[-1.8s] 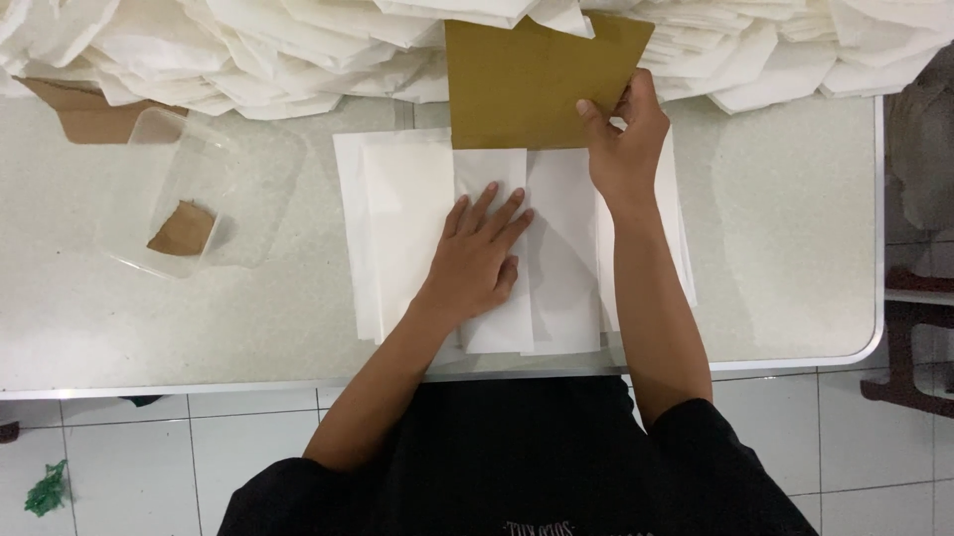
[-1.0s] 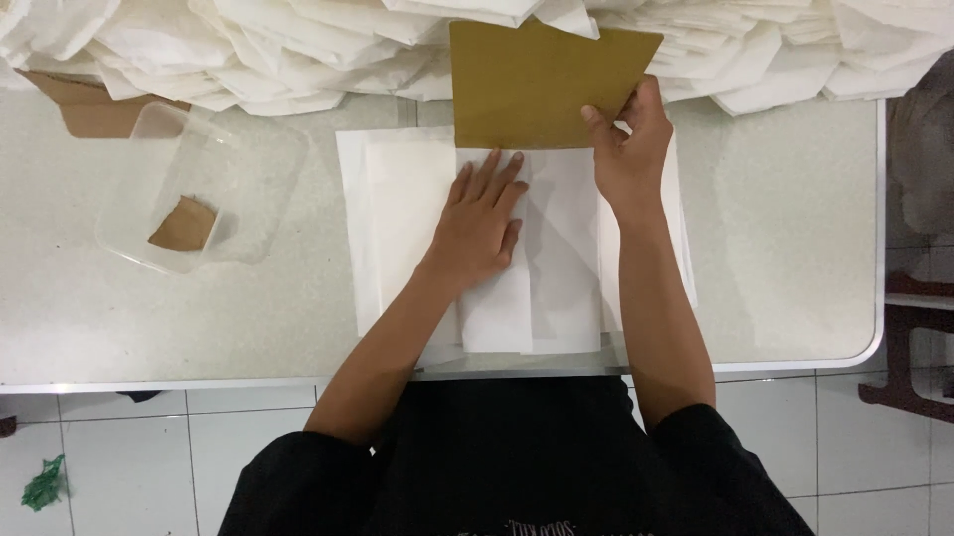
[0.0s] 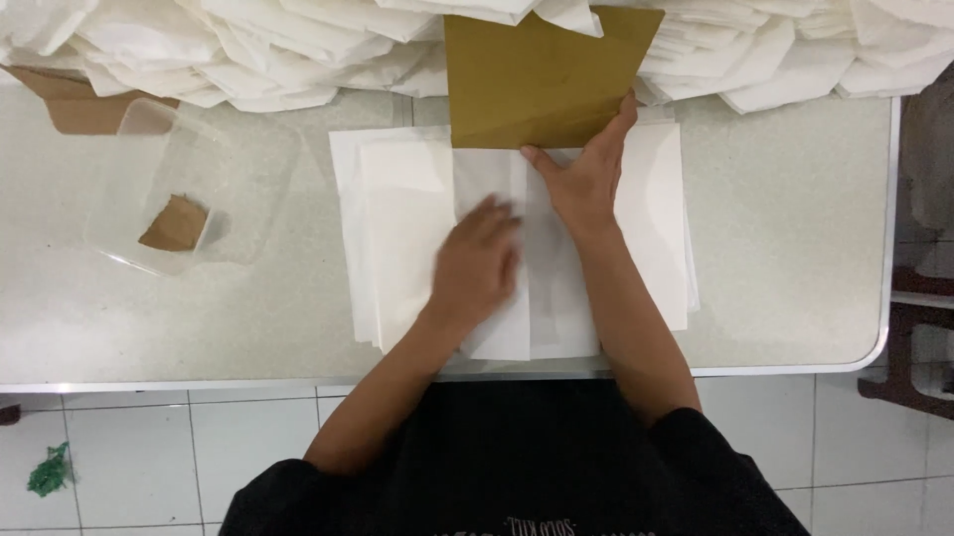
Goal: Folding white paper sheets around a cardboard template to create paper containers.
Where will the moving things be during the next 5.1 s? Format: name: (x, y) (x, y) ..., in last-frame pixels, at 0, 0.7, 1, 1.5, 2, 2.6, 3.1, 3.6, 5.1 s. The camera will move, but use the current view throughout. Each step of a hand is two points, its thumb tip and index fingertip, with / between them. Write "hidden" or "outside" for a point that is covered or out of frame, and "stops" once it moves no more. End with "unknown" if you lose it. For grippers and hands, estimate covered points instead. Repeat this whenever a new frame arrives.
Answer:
olive-brown cardboard template: (541, 83) (541, 85) (540, 85) (542, 85) (543, 85) (542, 82) (531, 124) (531, 190) (564, 302)
folded white paper sheet: (528, 253) (528, 254) (526, 253) (527, 252) (527, 253) (528, 252) (532, 258) (536, 317) (704, 195)
left hand: (512, 248)/(522, 222) (456, 195)/(449, 207) (449, 175)/(440, 186) (448, 215)/(442, 230) (449, 280)/(440, 303) (485, 263)/(469, 227) (538, 261)/(528, 229) (523, 341)/(529, 331) (487, 329)/(501, 298)
right hand: (523, 147)/(624, 88) (524, 146)/(624, 90) (522, 147)/(622, 87) (522, 146)/(627, 90) (524, 149)/(619, 89) (526, 147)/(620, 89) (609, 147)/(614, 130) (621, 237)/(607, 224) (506, 234)/(555, 220)

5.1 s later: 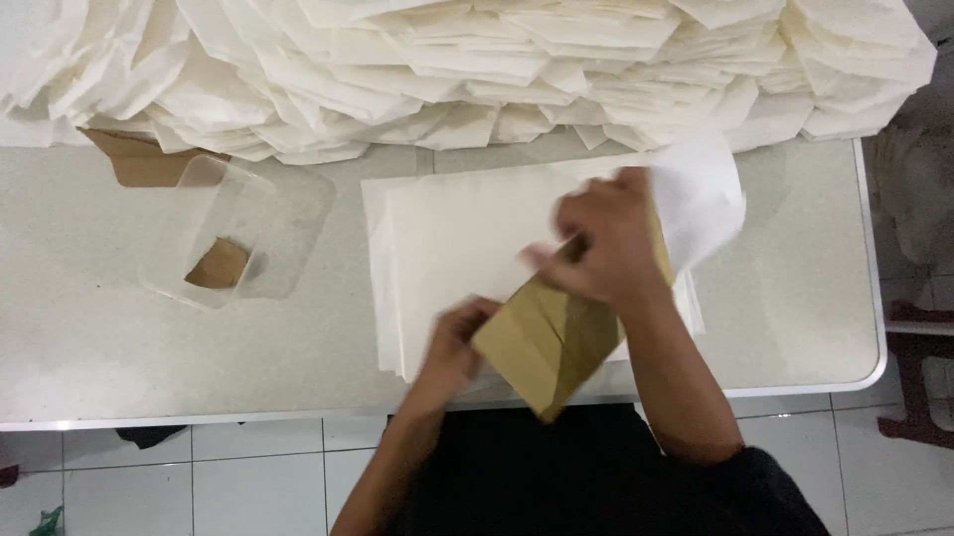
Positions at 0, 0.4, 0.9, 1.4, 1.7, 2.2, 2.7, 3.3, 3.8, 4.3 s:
olive-brown cardboard template: (574, 313) (542, 310) (537, 312) (529, 310) (527, 314) stops
folded white paper sheet: (689, 208) (551, 185) (540, 190) (526, 191) (529, 194) (532, 213) (533, 218) (528, 225) stops
left hand: (505, 340)/(515, 316) (428, 233)/(421, 235) (484, 228)/(471, 215) (486, 238)/(470, 217) (485, 241)/(470, 220) (503, 233)/(503, 222) (519, 239)/(526, 236) (507, 273)/(517, 265) (528, 260)/(541, 223) (534, 281)/(545, 238)
right hand: (520, 250)/(562, 237) (454, 326)/(469, 293) (585, 224)/(622, 201) (552, 225)/(576, 206) (556, 226)/(576, 212) (552, 233)/(553, 214) (541, 238)/(538, 227) (536, 271)/(531, 271) (533, 291)/(526, 288) (543, 223)/(539, 202)

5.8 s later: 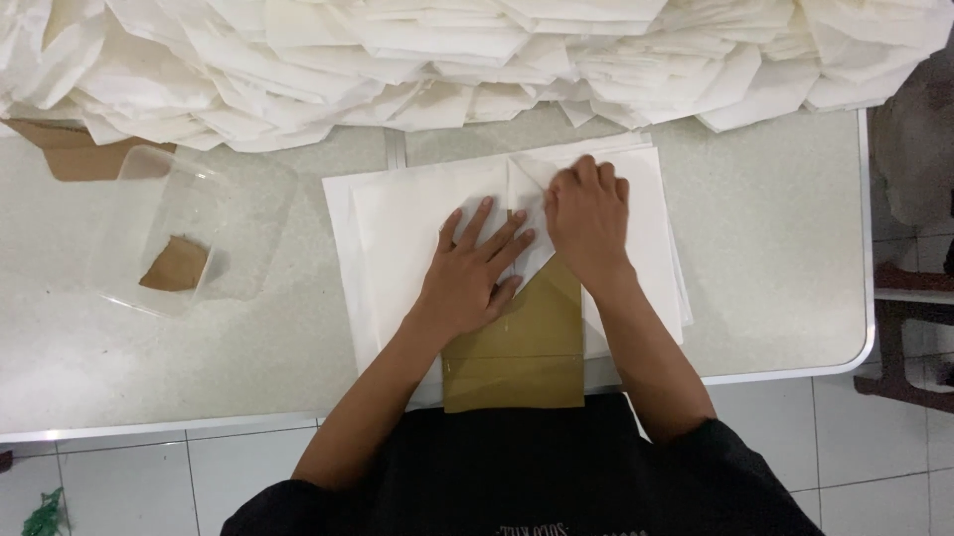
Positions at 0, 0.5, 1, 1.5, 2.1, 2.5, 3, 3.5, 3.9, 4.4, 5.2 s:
left hand: (518, 277)/(532, 233) (518, 277)/(529, 234) (518, 277)/(532, 233) (520, 276)/(527, 238) (518, 274)/(531, 228) (520, 270)/(529, 224) (518, 269)/(528, 225) (510, 259)/(530, 226) (509, 260)/(530, 227) (497, 276)/(529, 235) (471, 258)/(465, 261)
right hand: (553, 196)/(559, 197) (514, 158)/(522, 164) (564, 211)/(570, 213) (512, 166)/(520, 172) (577, 218)/(583, 224) (524, 189)/(532, 195) (563, 229)/(573, 231) (545, 266)/(550, 266) (553, 257)/(561, 252) (524, 213)/(515, 192) (511, 211)/(496, 199)

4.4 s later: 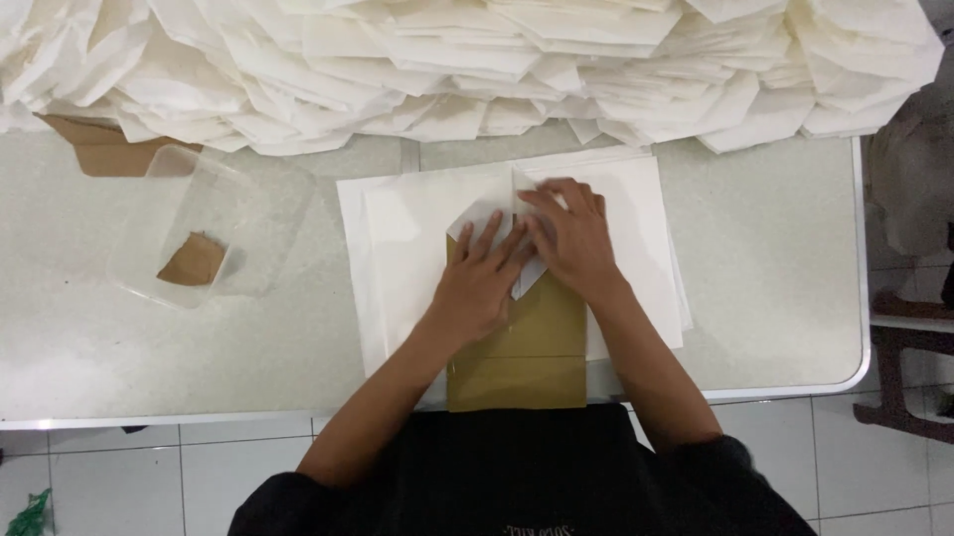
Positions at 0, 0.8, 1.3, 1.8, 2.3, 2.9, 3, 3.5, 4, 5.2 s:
left hand: (504, 280)/(536, 242) (478, 262)/(472, 264) (484, 274)/(479, 279) (518, 298)/(515, 286) (491, 279)/(479, 254) (493, 277)/(481, 250) (493, 277)/(479, 250) (491, 279)/(482, 253) (470, 217)/(463, 208) (524, 291)/(536, 251)
right hand: (531, 220)/(523, 200) (519, 218)/(504, 207) (521, 220)/(504, 206) (518, 222)/(506, 207) (455, 220)/(463, 221) (499, 175)/(506, 178) (489, 183)/(495, 185) (544, 154)/(546, 151) (539, 198)/(540, 184) (509, 197)/(501, 193)

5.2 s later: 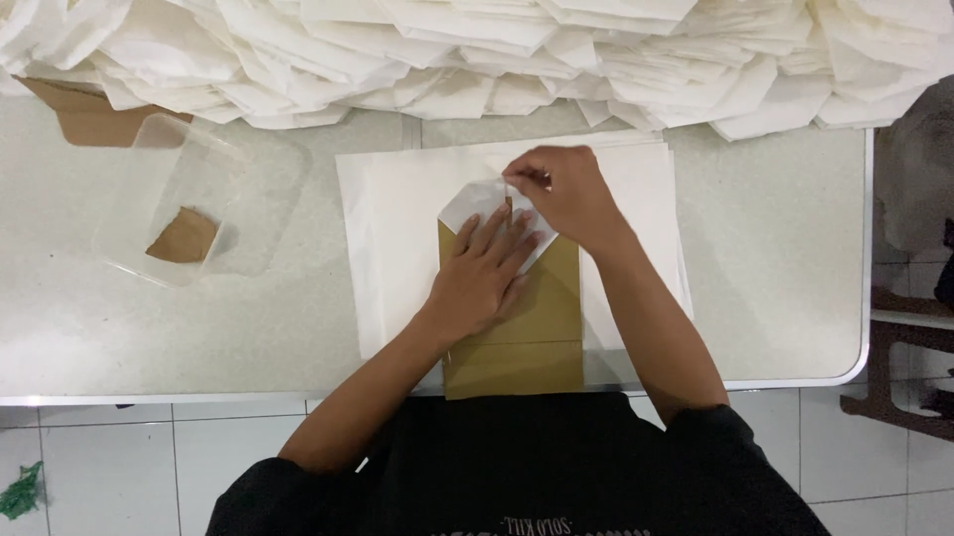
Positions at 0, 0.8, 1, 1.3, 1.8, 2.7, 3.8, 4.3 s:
left hand: (526, 276)/(539, 236) (474, 231)/(497, 206) (473, 233)/(496, 207) (482, 238)/(503, 211) (482, 238)/(501, 210) (483, 250)/(494, 246) (497, 223)/(505, 197) (498, 210)/(504, 209)
right hand: (513, 179)/(505, 174) (540, 213)/(527, 200) (550, 220)/(544, 206) (543, 225)/(534, 201) (539, 221)/(522, 193) (534, 252)/(528, 234) (519, 213)/(525, 216) (515, 207)/(526, 208)

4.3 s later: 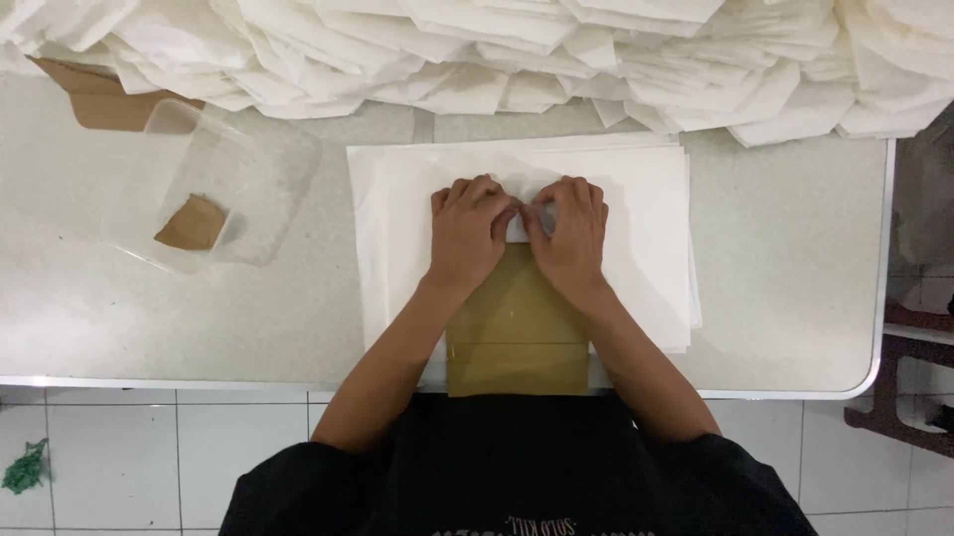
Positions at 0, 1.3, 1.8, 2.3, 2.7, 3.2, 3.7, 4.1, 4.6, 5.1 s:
olive-brown cardboard template: (517, 307) (516, 307) (517, 316) (516, 323) (521, 324) (517, 320) (518, 319) (516, 257) (524, 259) (581, 293)
folded white paper sheet: (519, 213) (521, 198) (527, 203) (529, 212) (532, 213) (533, 208) (538, 209) (451, 163) (440, 191) (409, 199)
left hand: (508, 209)/(514, 208) (507, 188)/(503, 181) (520, 189)/(515, 196) (515, 198)/(515, 215) (519, 201)/(526, 215) (515, 200)/(522, 209) (527, 200)/(530, 204) (422, 154)/(431, 163) (409, 188)/(417, 199) (286, 180)/(278, 179)
right hand: (526, 206)/(537, 208) (537, 199)/(542, 199) (550, 171)/(557, 180) (544, 190)/(545, 207) (543, 185)/(544, 214) (569, 176)/(544, 190) (577, 175)/(567, 162) (538, 231)/(561, 207) (579, 229)/(607, 229) (620, 252)/(642, 241)

